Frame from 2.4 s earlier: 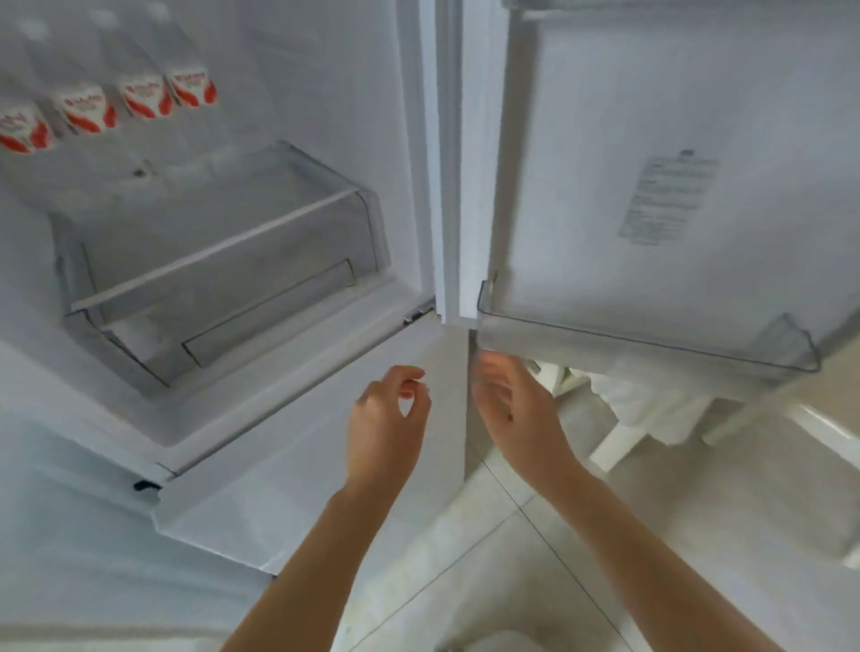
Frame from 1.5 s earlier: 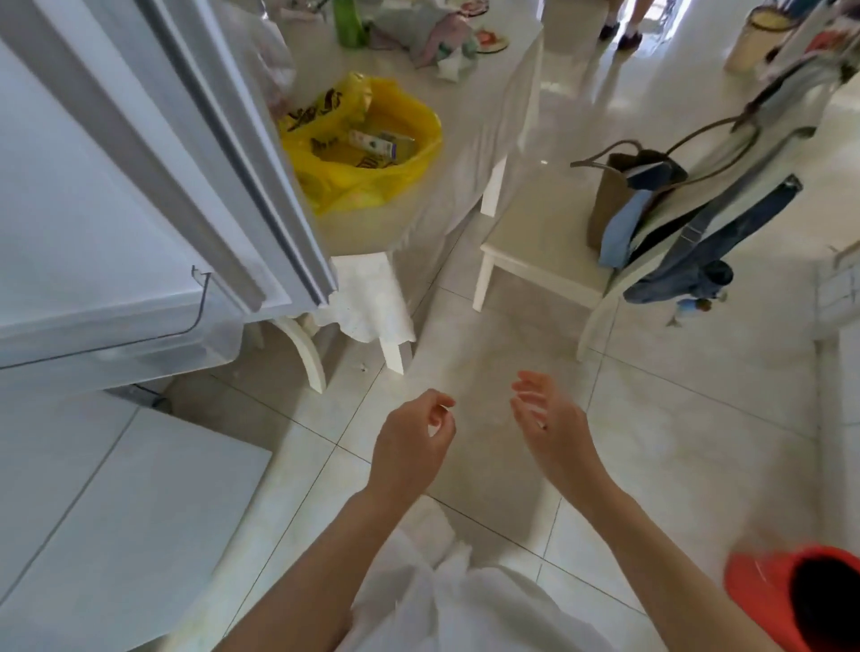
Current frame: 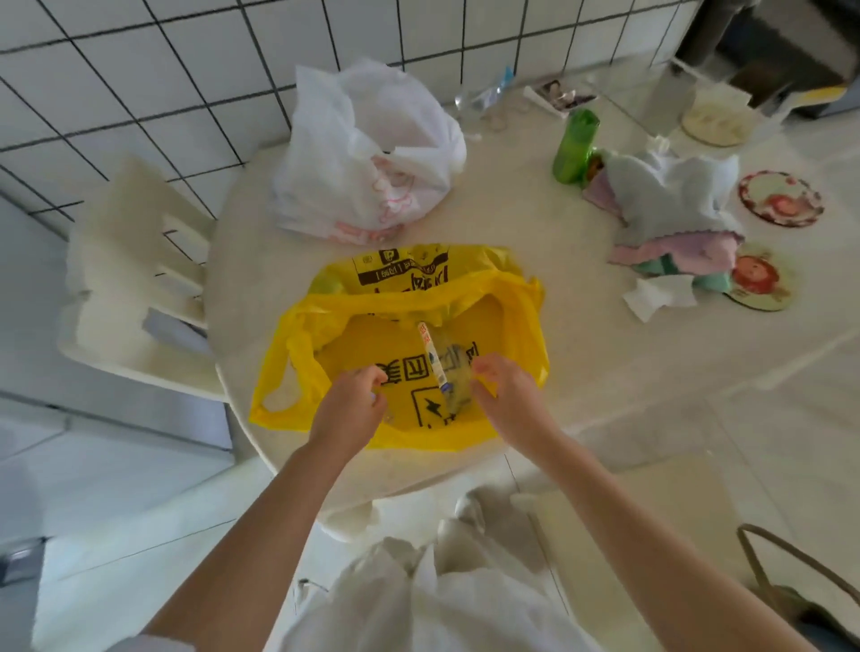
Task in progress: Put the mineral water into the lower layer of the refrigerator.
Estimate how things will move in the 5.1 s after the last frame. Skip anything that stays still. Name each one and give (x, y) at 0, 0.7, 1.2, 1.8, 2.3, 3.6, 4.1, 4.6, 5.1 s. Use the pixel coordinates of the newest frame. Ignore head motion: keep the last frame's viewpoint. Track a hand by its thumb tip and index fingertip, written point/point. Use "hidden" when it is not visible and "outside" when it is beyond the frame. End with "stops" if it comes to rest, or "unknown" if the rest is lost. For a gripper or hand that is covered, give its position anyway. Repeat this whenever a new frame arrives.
water bottle with purple cap and colorful blue label: hidden (367, 398) (386, 399) (394, 396) (389, 399) outside outside outside outside
water bottle with blue cap and white label: (441, 360) (439, 353) (458, 354) (455, 389) (449, 387) outside outside outside outside
left hand: (382, 392)/(385, 376) (379, 387)/(310, 373) (400, 389)/(342, 376) (421, 405)/(366, 368) (415, 400)/(372, 393) outside outside outside outside
right hand: (473, 380)/(472, 363) (424, 360)/(454, 334) (441, 371)/(472, 327) (434, 422)/(464, 367) (426, 414)/(459, 380) outside outside outside outside

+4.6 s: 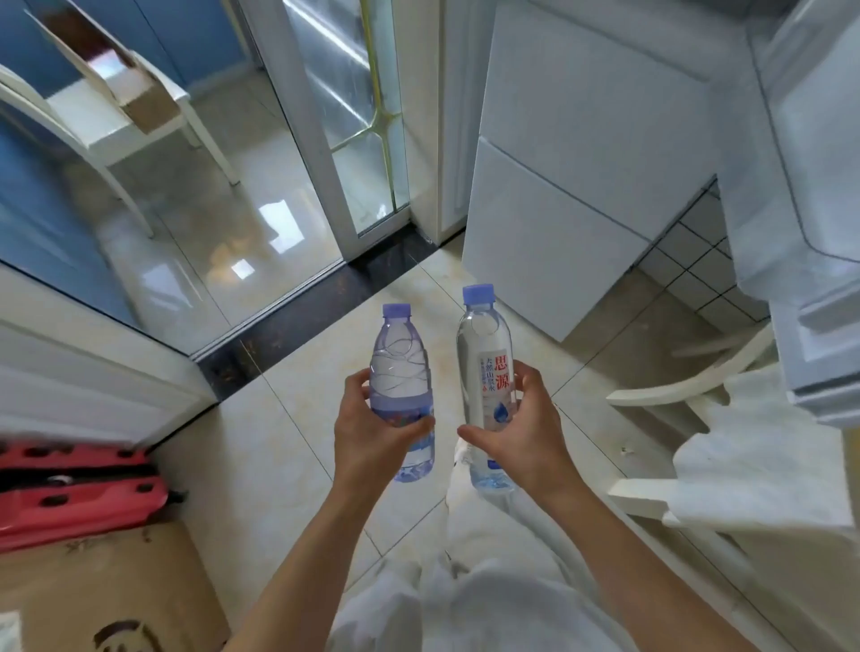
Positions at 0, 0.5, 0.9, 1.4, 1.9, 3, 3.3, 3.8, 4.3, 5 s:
water bottle with purple cap and colorful blue label: (402, 393) (433, 145) outside outside outside outside outside outside outside outside
water bottle with blue cap and white label: (486, 387) (501, 137) outside outside outside outside outside outside outside outside
left hand: (434, 411)/(382, 367) (458, 195)/(419, 157) (504, 62)/(475, 16) outside outside outside outside outside outside outside
right hand: (454, 426)/(497, 366) (469, 191)/(517, 149) (512, 51)/(565, 10) outside outside outside outside outside outside outside

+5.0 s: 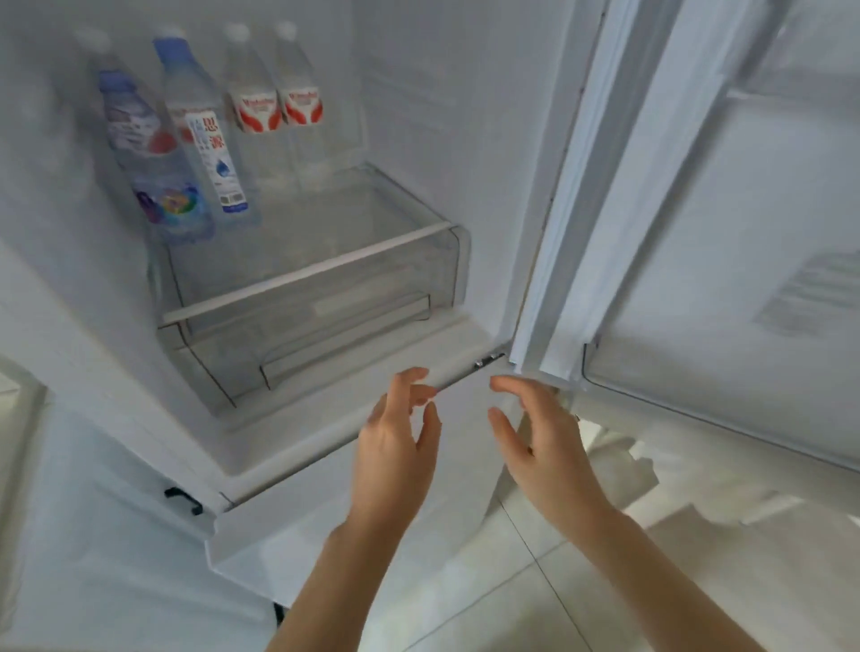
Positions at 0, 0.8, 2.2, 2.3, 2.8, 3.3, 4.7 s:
yellow plastic bag: hidden (839, 336) (839, 336) (839, 336) (813, 324) (783, 334) (775, 328)
left hand: (430, 405)/(428, 375) outside outside outside (801, 336)/(792, 332) (747, 330)/(723, 307) (736, 318)/(712, 308)
right hand: (489, 412)/(490, 386) outside outside outside (854, 292)/(836, 288) (802, 290)/(781, 282) (801, 291)/(774, 279)

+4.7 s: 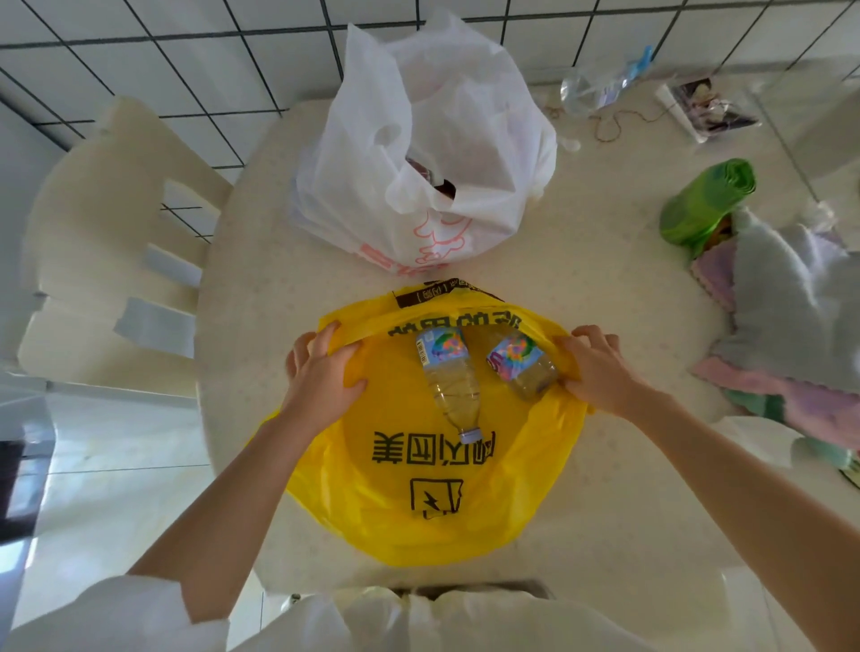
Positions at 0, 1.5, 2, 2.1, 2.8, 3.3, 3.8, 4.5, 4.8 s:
Ganten water bottle with purple cap: (449, 376) (436, 420) (399, 434) (375, 429) outside outside outside outside outside
Ganten water bottle with purple cap: (517, 360) (496, 391) (484, 408) (484, 419) (431, 634) outside outside outside outside
left hand: (366, 382)/(360, 346) (428, 415)/(451, 418) (404, 455)/(397, 403) (401, 465)/(373, 406) outside outside outside outside outside
right hand: (563, 380)/(555, 336) (489, 417)/(517, 366) (470, 455)/(504, 395) (463, 465)/(503, 405) outside/(433, 649) outside outside outside outside

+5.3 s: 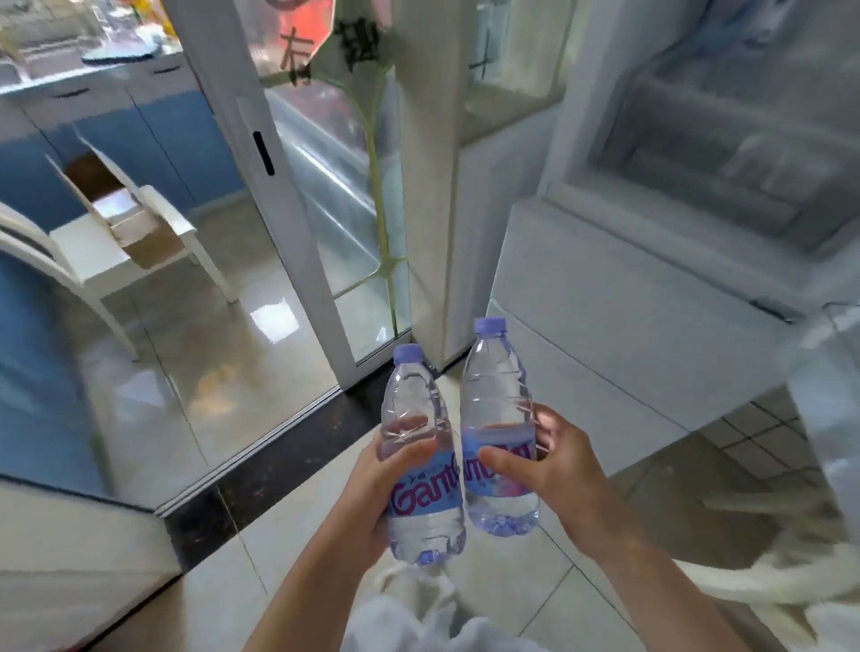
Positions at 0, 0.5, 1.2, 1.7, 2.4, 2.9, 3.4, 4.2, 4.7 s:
Ganten water bottle with purple cap: (419, 457) (515, 240) outside outside (791, 8) (822, 5) outside (849, 3) (849, 3)
Ganten water bottle with purple cap: (499, 429) (600, 254) (855, 13) outside outside outside outside stops
left hand: (443, 460)/(432, 429) (526, 254)/(528, 248) outside (792, 15)/outside (783, 53)/(779, 5) (800, 70)/(792, 6) (818, 69)/(810, 3) (793, 70)/(814, 51) (653, 294)/(668, 293)
right hand: (483, 457)/(495, 418) (576, 265)/(603, 247) (803, 30)/(851, 8) (832, 43)/outside (806, 67)/outside (808, 75)/outside (843, 59)/outside (827, 100)/outside (673, 304)/(704, 305)

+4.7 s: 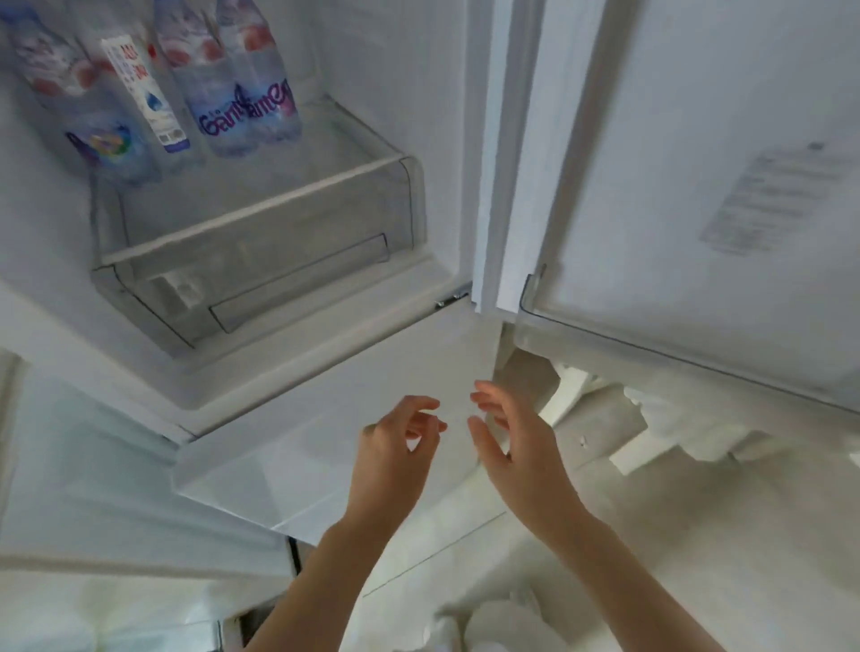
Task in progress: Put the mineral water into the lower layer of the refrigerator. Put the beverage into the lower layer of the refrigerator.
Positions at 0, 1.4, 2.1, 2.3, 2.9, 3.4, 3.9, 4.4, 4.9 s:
left hand: (434, 421)/(442, 407) outside outside outside (798, 184)/(785, 175) (761, 112)/(758, 109) (709, 157)/(704, 140) (676, 174)/(657, 154) (685, 163)/(662, 173)
right hand: (468, 421)/(474, 388) outside outside outside (858, 168)/(838, 163) (787, 115)/(765, 115) (719, 145)/(700, 152) (736, 135)/(729, 101) (754, 141)/(741, 124)

